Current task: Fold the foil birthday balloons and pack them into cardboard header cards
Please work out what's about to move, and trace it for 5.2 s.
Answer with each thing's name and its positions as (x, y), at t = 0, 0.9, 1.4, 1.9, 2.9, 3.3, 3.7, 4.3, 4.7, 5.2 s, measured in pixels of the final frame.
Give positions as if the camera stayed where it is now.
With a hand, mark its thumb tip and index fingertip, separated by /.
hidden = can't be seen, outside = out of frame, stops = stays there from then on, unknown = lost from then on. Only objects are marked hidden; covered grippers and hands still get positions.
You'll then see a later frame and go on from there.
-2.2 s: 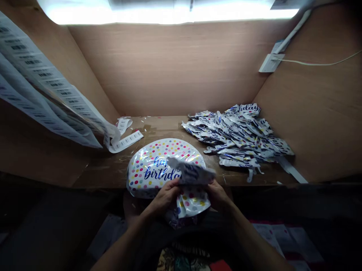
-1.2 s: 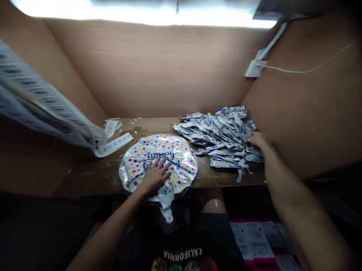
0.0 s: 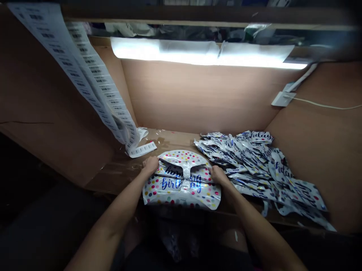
polka-dot foil birthday balloon: (303, 193) (310, 184) (279, 169) (278, 168) (268, 167) stops
polka-dot foil birthday balloon: (182, 183) (176, 174) (180, 174) (184, 178) (188, 183) (210, 195) (240, 183) (213, 186) (221, 188) (226, 192)
left hand: (159, 158)/(156, 162) (186, 174)/(186, 165) (186, 176)/(187, 166) (187, 180)/(189, 169) (169, 164)/(162, 158) (191, 173)/(187, 163) (206, 176)/(205, 179) (187, 182)/(185, 185) (207, 185)/(205, 183) (208, 187)/(204, 188)
right hand: (207, 168)/(210, 174) (289, 191)/(312, 188) (247, 160)/(251, 154) (268, 165)/(268, 165) (224, 193)/(227, 197) (249, 209)/(253, 216) (252, 192)/(259, 180) (231, 197)/(231, 203) (239, 199)/(239, 202) (221, 188)/(219, 186)

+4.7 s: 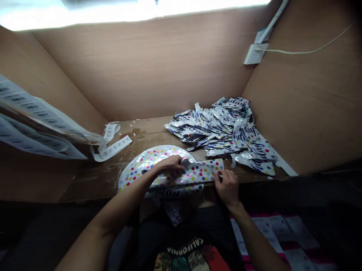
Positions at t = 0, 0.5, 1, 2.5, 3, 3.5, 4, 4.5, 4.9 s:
polka-dot foil birthday balloon: (192, 172) (187, 182) (185, 186) (258, 139) stops
polka-dot foil birthday balloon: (148, 164) (148, 164) (148, 164) (158, 172) (155, 171) (158, 171) (161, 183) (163, 174) (164, 167)
left hand: (185, 170)/(183, 168) (178, 175)/(175, 177) (183, 188)/(183, 185) (152, 203)/(156, 179) (136, 187)/(139, 187) (144, 172)/(141, 169) (138, 179)/(141, 173) (135, 162)/(134, 170) (134, 165)/(134, 169)
right hand: (215, 174)/(216, 177) (193, 172)/(192, 170) unknown

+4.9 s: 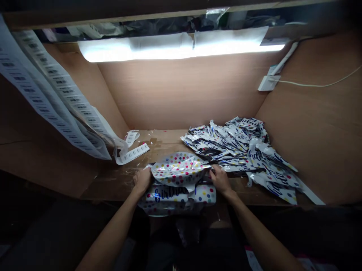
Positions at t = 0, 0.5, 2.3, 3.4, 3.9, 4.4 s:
polka-dot foil birthday balloon: (180, 175) (195, 186) (196, 173) (200, 175) (206, 203) (200, 198)
left hand: (152, 170)/(150, 174) (160, 170)/(160, 169) (177, 180)/(184, 178) (195, 178)/(192, 177) (190, 187)/(191, 188) (194, 199)/(194, 197)
right hand: (210, 171)/(209, 171) (232, 182)/(234, 188) (220, 170)/(217, 155) (221, 178)/(226, 177) (205, 182)/(206, 184) (208, 190)/(203, 186)

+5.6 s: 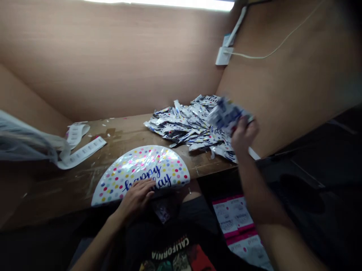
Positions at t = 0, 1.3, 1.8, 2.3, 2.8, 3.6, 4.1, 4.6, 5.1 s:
polka-dot foil birthday balloon: (227, 117) (229, 137) stops
polka-dot foil birthday balloon: (143, 175) (140, 172) (140, 175) (144, 175) (149, 177) (163, 175) (156, 158) (163, 167) (169, 165)
left hand: (153, 190)/(156, 183) (127, 200)/(126, 202) (118, 205)/(127, 198) (112, 168)/(105, 176) (124, 168)/(125, 165) (154, 160)/(151, 157) (135, 168)/(142, 163) (138, 184)/(141, 188) (165, 165)/(162, 162)
right hand: (241, 119)/(230, 117) (172, 185)/(175, 188) (173, 179)/(169, 180) (170, 148)/(173, 153) (170, 151)/(173, 151) (189, 162)/(188, 151) (179, 162)/(173, 162) (186, 170)/(184, 173) (184, 161)/(187, 161)

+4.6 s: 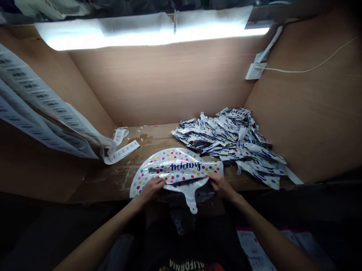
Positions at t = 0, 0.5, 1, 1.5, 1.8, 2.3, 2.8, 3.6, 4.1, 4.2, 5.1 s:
polka-dot foil birthday balloon: (187, 173) (193, 172) (194, 182) (196, 192) (195, 201) (192, 191) (240, 126) (251, 145) (251, 145) (251, 145) hidden
polka-dot foil birthday balloon: (148, 172) (148, 172) (148, 172) (148, 172) (148, 172) (148, 172) (148, 172) (171, 178) (187, 186) (188, 187) (182, 177)
left hand: (164, 185)/(166, 189) (189, 171)/(186, 167) (189, 179)/(188, 178) (195, 193)/(194, 192) (188, 191)/(190, 189) (188, 178)/(187, 183) (175, 194)/(179, 187) (140, 204)/(150, 197) (150, 203)/(159, 196) (149, 204)/(158, 197) (155, 173)/(152, 172)
right hand: (210, 180)/(207, 182) (209, 170)/(211, 171) (204, 178)/(199, 170) (207, 176)/(203, 172) (205, 192)/(205, 192) (201, 183)/(199, 184) (254, 134)/(251, 132) (198, 203)/(195, 203) (208, 203)/(203, 201) (212, 210)/(202, 202) (214, 173)/(217, 175)

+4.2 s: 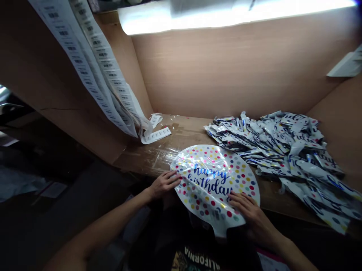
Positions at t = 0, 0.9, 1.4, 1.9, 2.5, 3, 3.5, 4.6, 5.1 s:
polka-dot foil birthday balloon: (214, 184) (212, 172) (234, 163) (217, 179) (227, 176) (230, 193) (233, 209) (242, 199) outside
left hand: (172, 187)/(180, 183) (181, 160)/(178, 159) (203, 156)/(201, 157) (186, 177)/(187, 179) (212, 171)/(209, 168) (213, 184)/(209, 180) (218, 191)/(217, 192) (221, 186)/(218, 187) (204, 192)/(203, 192)
right hand: (237, 216)/(226, 204) (244, 179)/(246, 182) (249, 168)/(260, 152) (236, 193)/(231, 192) (247, 181)/(247, 183) (228, 188)/(223, 181) (235, 186)/(232, 187) (234, 188)/(231, 192) outside/(348, 153)

